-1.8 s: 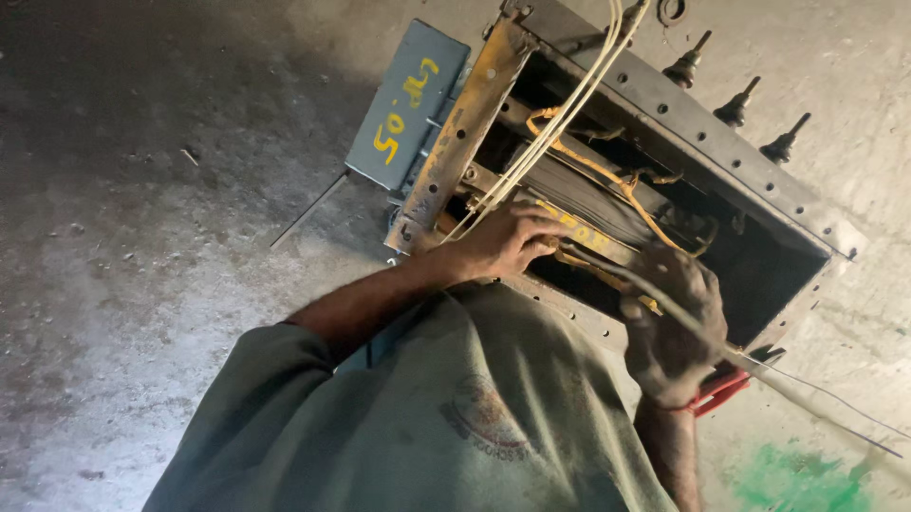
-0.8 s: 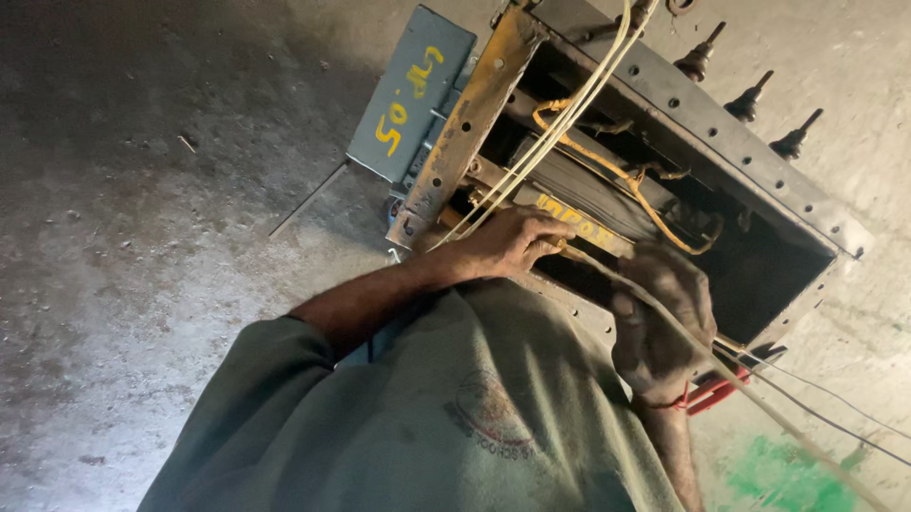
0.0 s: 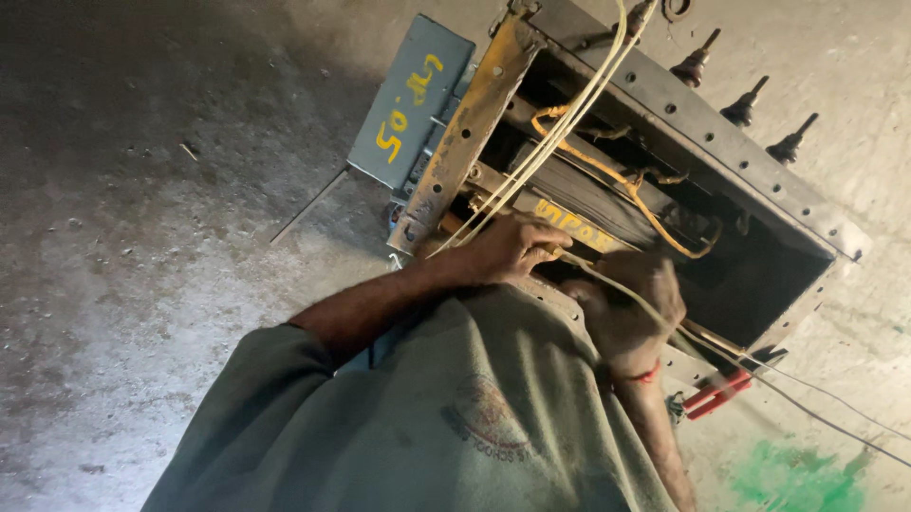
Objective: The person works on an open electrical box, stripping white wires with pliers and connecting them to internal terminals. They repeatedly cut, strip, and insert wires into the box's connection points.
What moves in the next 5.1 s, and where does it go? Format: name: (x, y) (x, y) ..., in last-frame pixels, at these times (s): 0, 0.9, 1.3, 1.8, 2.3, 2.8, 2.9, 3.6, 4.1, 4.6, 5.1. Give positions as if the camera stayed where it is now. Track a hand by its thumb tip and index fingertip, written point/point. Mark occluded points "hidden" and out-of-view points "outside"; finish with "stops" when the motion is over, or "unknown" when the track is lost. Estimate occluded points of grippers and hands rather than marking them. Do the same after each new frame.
red-handled pliers: (729, 385) (729, 385) (729, 385) (729, 385) (711, 356) (693, 469) (701, 489) outside outside outside outside
white lead wire with yellow sleeve: (629, 293) (599, 284) (594, 323) (542, 253) (706, 352) stops
white lead wire with yellow sleeve: (772, 368) (772, 368) (772, 368) (772, 368) (772, 368) (758, 368) (763, 385) (725, 417) (725, 420) stops
left hand: (547, 252)/(565, 241) (553, 257)/(569, 230) (579, 317)/(592, 277) (564, 277)/(557, 252) (750, 423)/(761, 376) (874, 414)/(880, 405) (865, 458)/(878, 460) outside outside outside outside
right hand: (565, 282)/(603, 267) (600, 279)/(627, 269) (647, 337)/(663, 314) (659, 428)/(695, 400) (656, 373)/(700, 355) (651, 471)/(670, 454) (657, 481)/(679, 472) (686, 501)/outside (691, 503)/outside (696, 506)/outside (691, 511)/outside

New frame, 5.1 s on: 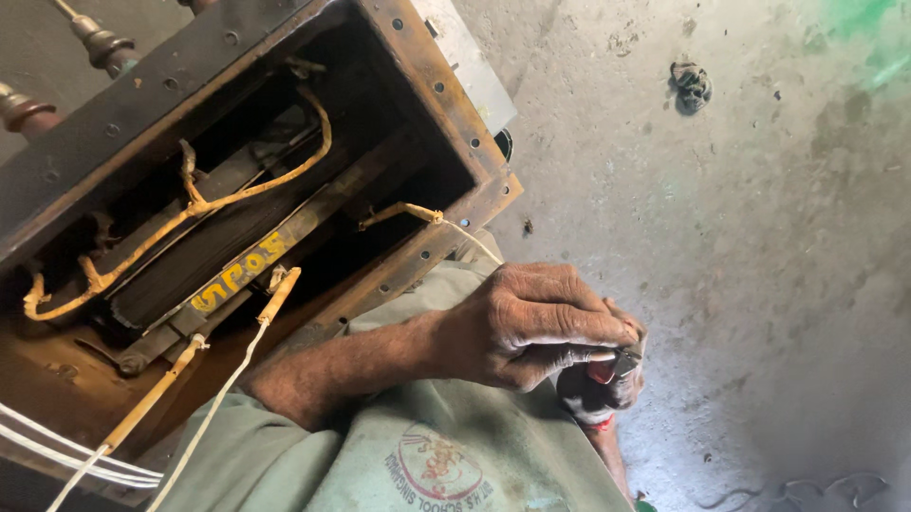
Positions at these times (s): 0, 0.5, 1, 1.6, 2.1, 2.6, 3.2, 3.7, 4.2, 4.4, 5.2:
red-handled pliers: (618, 364) (620, 386) (610, 404) (619, 381) (599, 386) (596, 391) (608, 398) (618, 410) (623, 404) (623, 409) (632, 422)
white lead wire with yellow sleeve: (477, 243) (457, 250) (460, 244) (467, 262) (476, 253) (475, 259) (481, 253) (466, 256) stops
left hand: (594, 362)/(630, 339) (575, 389)/(624, 353) (571, 392)/(598, 351) (590, 376)/(621, 337) (597, 369)/(612, 348) (601, 370)/(615, 346) (581, 364)/(611, 344) (586, 370)/(604, 347) (591, 367)/(611, 348) (578, 374)/(605, 349) (581, 394)/(586, 365)
right hand: (581, 328)/(601, 320) (593, 425)/(603, 387) (642, 458)/(605, 442) (585, 431)/(586, 412) (545, 419)/(548, 409) (551, 429)/(559, 409) (564, 441)/(568, 414) (626, 474)/(596, 444) (574, 438)/(579, 418) (593, 459)/(592, 436) (606, 466)/(593, 417)

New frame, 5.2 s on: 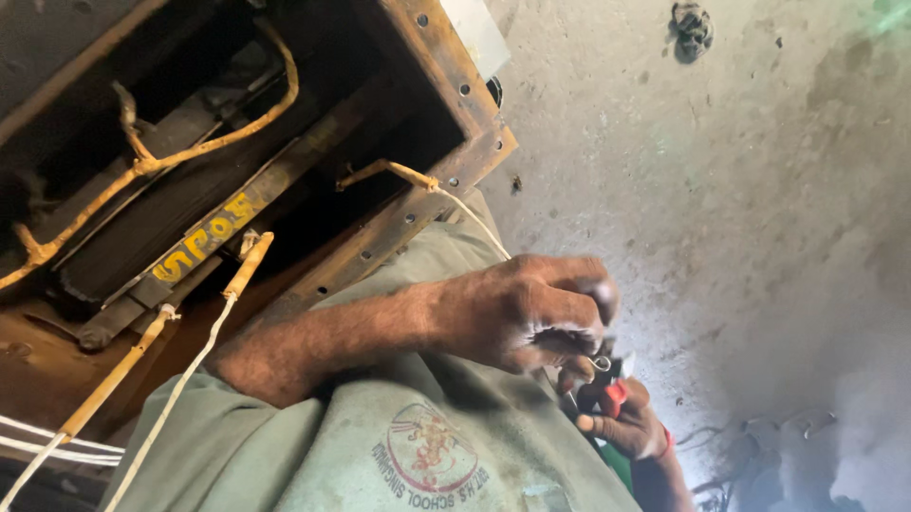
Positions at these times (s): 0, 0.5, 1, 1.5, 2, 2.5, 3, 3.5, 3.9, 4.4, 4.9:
red-handled pliers: (605, 387) (612, 387) (609, 375) (656, 342) (572, 323) (534, 330) (592, 293) (536, 323) (576, 418) (561, 435) (570, 428)
white lead wire with yellow sleeve: (477, 220) (468, 217) (469, 209) (489, 207) (518, 183) (558, 151) stops
white lead wire with yellow sleeve: (211, 338) (211, 338) (211, 338) (211, 338) (211, 338) (211, 338) (211, 338) (300, 309) (379, 317) (404, 324) (401, 312)
left hand: (581, 370)/(592, 343) (579, 378)/(581, 345) (577, 364)/(599, 335) (599, 356)/(595, 328) (409, 203)/(394, 187) (48, 183)/(37, 176) outside (418, 418)/(437, 385) (533, 460)/(559, 460) (552, 477)/(596, 468) (527, 455)/(597, 459)
right hand: (577, 428)/(567, 381) (588, 425)/(583, 395) (570, 373)/(569, 349) (603, 387)/(598, 365) (558, 385)/(541, 374) (511, 371)/(499, 363) (549, 328)/(548, 310) (506, 361)/(517, 350) (518, 424)/(548, 419) (508, 422)/(536, 423) (522, 415)/(551, 410)

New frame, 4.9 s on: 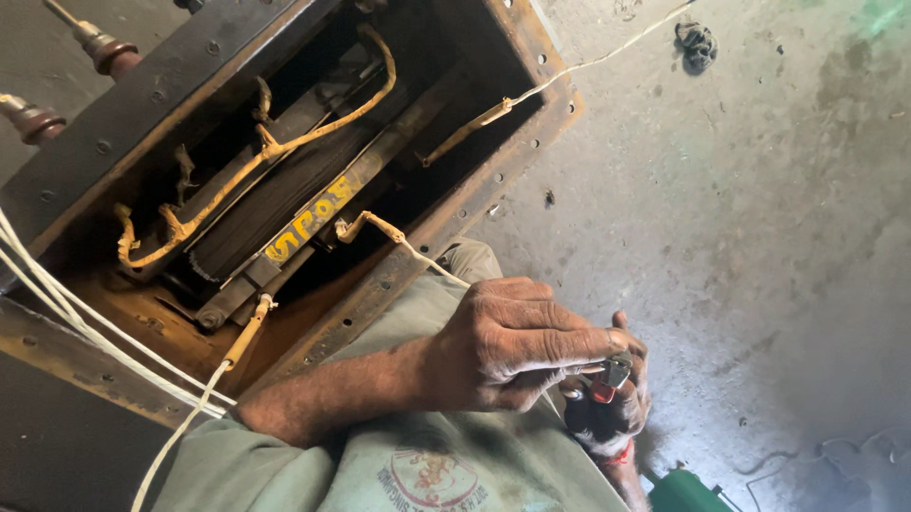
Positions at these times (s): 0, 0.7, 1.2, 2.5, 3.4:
red-handled pliers: (609, 378) (621, 410) (618, 424) (618, 403) (629, 424)
left hand: (564, 372)/(617, 343) (566, 409)/(602, 361) (552, 412)/(579, 377) (564, 378)/(596, 349) (569, 393)/(590, 364)
right hand: (563, 374)/(588, 363) (670, 456)/(621, 432) (676, 445)/(611, 447) (579, 459)/(585, 423) (664, 494)/(622, 444)

